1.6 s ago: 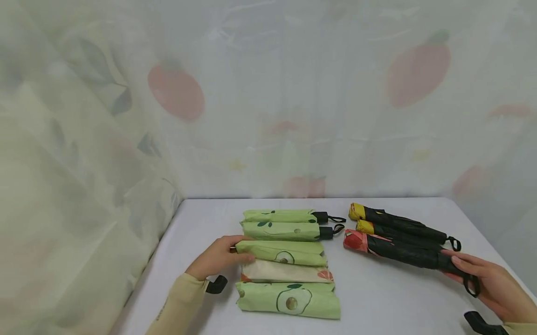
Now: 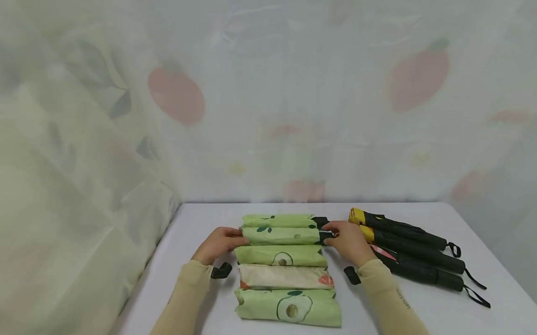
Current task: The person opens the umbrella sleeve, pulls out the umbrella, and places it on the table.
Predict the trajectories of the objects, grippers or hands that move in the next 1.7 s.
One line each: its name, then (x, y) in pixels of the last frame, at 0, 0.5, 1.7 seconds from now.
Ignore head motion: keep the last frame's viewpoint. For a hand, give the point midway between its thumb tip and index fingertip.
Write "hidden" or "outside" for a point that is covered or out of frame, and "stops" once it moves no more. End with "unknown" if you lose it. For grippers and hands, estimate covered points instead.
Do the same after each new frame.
black folded umbrella with green tip: (326, 237) (324, 237) (333, 227)
right hand: (319, 237) (318, 238) (325, 225)

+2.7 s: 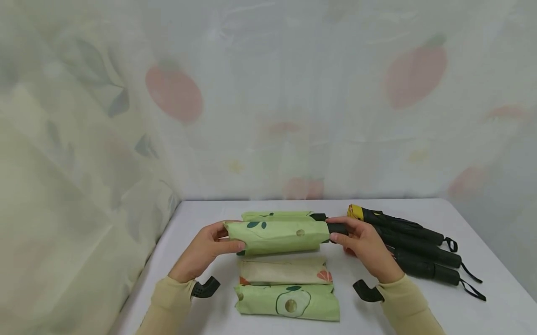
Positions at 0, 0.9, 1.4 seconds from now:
right hand: (324, 230) (329, 224) (333, 222)

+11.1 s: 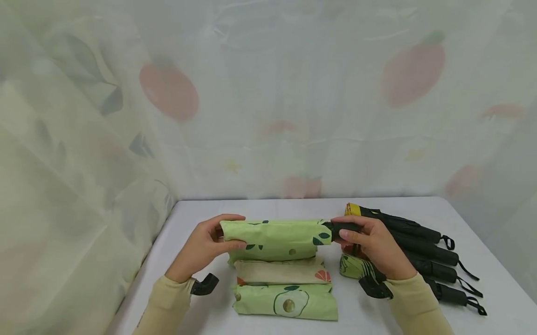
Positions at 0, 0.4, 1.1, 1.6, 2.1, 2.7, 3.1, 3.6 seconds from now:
green leaf-print umbrella sleeve: (276, 233) (274, 232) (271, 231) (268, 230) (265, 228) (261, 227) stops
left hand: (238, 233) (236, 233) (233, 231) (229, 229) (227, 229) (224, 228) stops
right hand: (330, 227) (335, 226) (339, 224) (343, 222) (348, 221) (354, 219) (357, 219) (363, 218)

